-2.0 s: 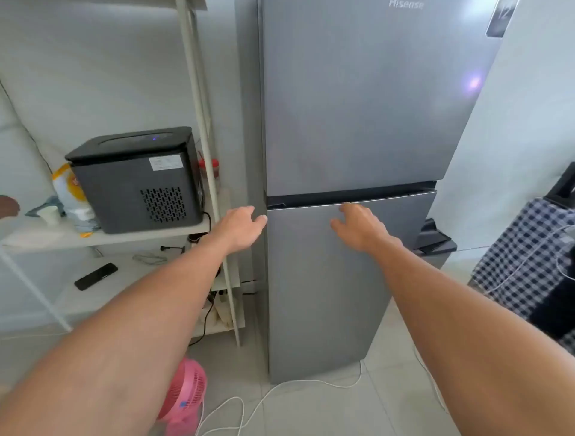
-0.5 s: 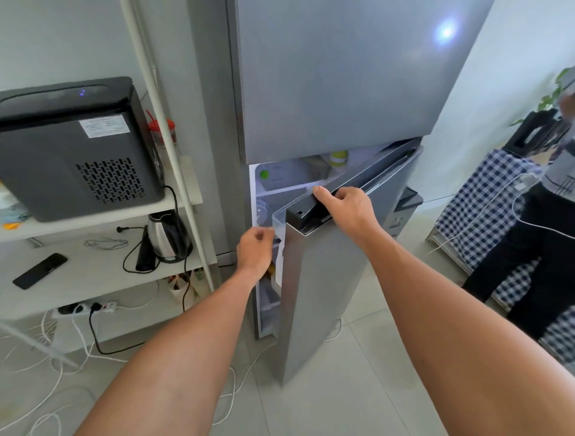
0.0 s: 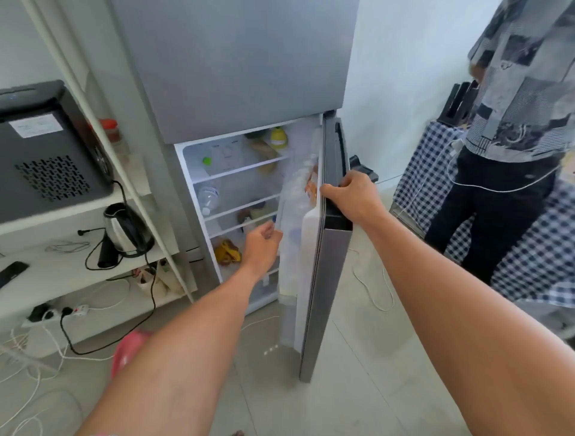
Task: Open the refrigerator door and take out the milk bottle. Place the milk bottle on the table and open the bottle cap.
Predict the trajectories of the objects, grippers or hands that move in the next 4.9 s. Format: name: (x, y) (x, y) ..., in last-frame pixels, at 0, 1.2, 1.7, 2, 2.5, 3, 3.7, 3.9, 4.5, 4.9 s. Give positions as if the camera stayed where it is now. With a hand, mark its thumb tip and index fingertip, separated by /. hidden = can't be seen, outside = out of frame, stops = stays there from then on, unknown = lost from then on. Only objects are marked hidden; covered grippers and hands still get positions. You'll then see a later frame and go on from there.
grey lower refrigerator door: (319, 252) (386, 231) (379, 231) (379, 240) (333, 269) (189, 241) (173, 207) (184, 203) (189, 209) (189, 209)
white plastic milk bottle: hidden (368, 270) (354, 274) (343, 271) (275, 264) (182, 240) (146, 226) (141, 224) (161, 213) (197, 216)
blue bottle cap: hidden (370, 239) (337, 255) (322, 242) (268, 219) (179, 195) (136, 183) (134, 182) (145, 166) (178, 167)
left hand: (279, 233)/(276, 225) (370, 269)/(357, 265) (369, 279)/(353, 273) (356, 264)/(340, 263) (282, 231)/(274, 245) (188, 204)/(186, 224) (142, 190)/(146, 212) (140, 187)/(143, 211) (156, 174)/(145, 198) (180, 171)/(177, 200)
right hand: (321, 186)/(340, 191) (451, 200)/(454, 185) (450, 198)/(453, 186) (447, 200)/(450, 187) (357, 206)/(372, 214) (215, 188)/(248, 191) (194, 165)/(193, 175) (187, 161)/(196, 164) (205, 221)/(205, 228) (230, 218)/(218, 228)

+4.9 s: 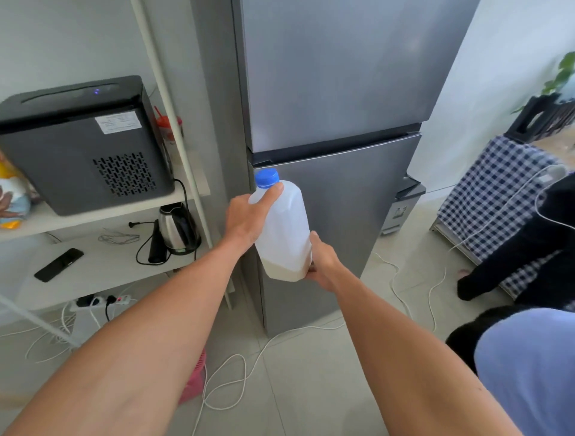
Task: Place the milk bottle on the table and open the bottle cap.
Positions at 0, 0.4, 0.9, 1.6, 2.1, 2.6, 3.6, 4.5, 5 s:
white plastic milk bottle: (282, 231) (330, 233) (443, 301) hidden hidden hidden hidden hidden hidden
blue bottle cap: (267, 177) (326, 175) (466, 230) hidden hidden hidden hidden hidden hidden
left hand: (279, 185)/(268, 214) (334, 180)/(310, 208) (473, 239)/(426, 274) unknown
right hand: (312, 235)/(296, 244) (359, 246)/(341, 254) (481, 337)/(449, 336) unknown

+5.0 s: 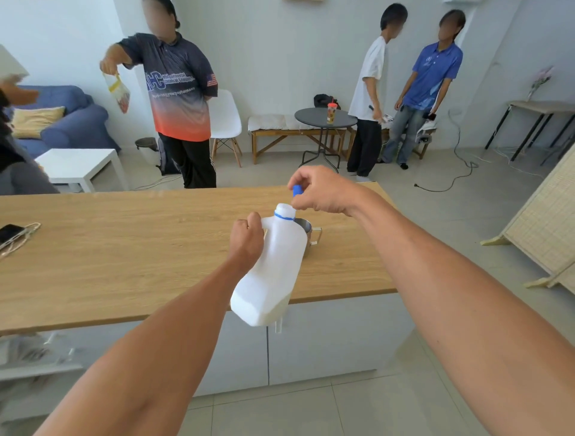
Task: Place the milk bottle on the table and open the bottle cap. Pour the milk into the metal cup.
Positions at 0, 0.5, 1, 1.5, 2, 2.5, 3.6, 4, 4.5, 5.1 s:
white plastic milk bottle: (271, 270) (272, 250) (273, 241) (268, 239) (262, 246) (260, 246) (256, 239) stops
blue bottle cap: (297, 190) (324, 236) (321, 263) stops
left hand: (256, 221)/(253, 233) (253, 216)/(253, 226) (252, 212)/(252, 219) (256, 204)/(253, 213) (265, 206)/(260, 223) (271, 211)/(265, 224) (278, 206)/(270, 215) stops
right hand: (295, 206)/(290, 193) (320, 247)/(324, 235) (315, 271)/(320, 259) (319, 228)/(318, 240) (316, 227)/(313, 234) stops

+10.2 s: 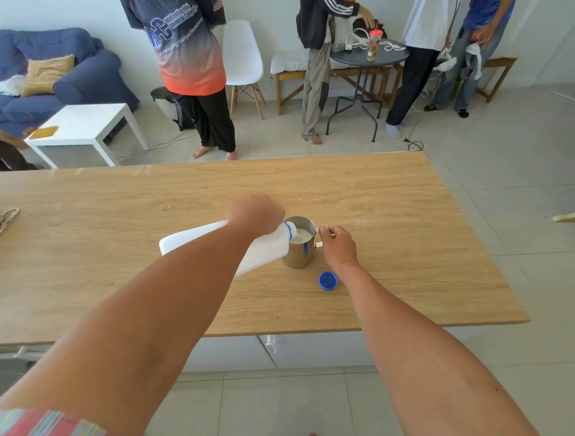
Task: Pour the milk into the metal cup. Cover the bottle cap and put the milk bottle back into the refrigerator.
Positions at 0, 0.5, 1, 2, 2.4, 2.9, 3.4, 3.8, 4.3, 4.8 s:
white plastic milk bottle: (234, 245) (234, 244) (235, 244) (238, 269) (235, 265) (230, 272) (224, 274) (225, 274) (229, 276) (231, 279)
blue bottle cap: (328, 280) (328, 280) (328, 280) (328, 280) (322, 278) (293, 207) (220, 210) (222, 212) (230, 213) (240, 216)
left hand: (270, 206)/(259, 218) (269, 206)/(260, 218) (271, 206)/(261, 218) (245, 212)/(240, 233) (216, 218)/(210, 233) (204, 229)/(198, 246) (199, 234)/(192, 249) (198, 233)/(199, 249) (202, 232)/(203, 250) (206, 232)/(208, 250)
right hand: (325, 226)/(321, 233) (325, 227)/(321, 234) (325, 226)/(321, 234) (325, 259)/(325, 251) (326, 284)/(319, 282) (275, 215)/(288, 208) (216, 219)/(227, 207) (226, 218)/(225, 211) (219, 213)/(228, 217) (227, 220)/(246, 215)

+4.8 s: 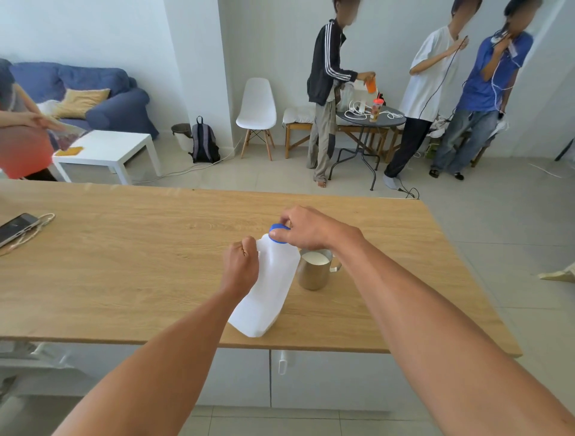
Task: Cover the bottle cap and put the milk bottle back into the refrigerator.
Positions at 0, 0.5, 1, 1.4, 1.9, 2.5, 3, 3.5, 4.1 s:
white plastic milk bottle: (265, 285) (266, 273) (258, 276) (238, 265) (215, 271) outside hidden hidden hidden
blue bottle cap: (279, 231) (283, 214) (276, 218) (232, 202) (191, 215) outside hidden hidden hidden
left hand: (248, 242)/(248, 257) (248, 225)/(244, 238) (240, 227)/(238, 245) (203, 224)/(203, 240) (168, 244)/(175, 263) outside unknown
right hand: (270, 233)/(282, 232) (268, 212)/(289, 217) (263, 210)/(294, 227) (284, 242)/(271, 270) (243, 259)/(230, 281) (39, 376)/(32, 409) unknown

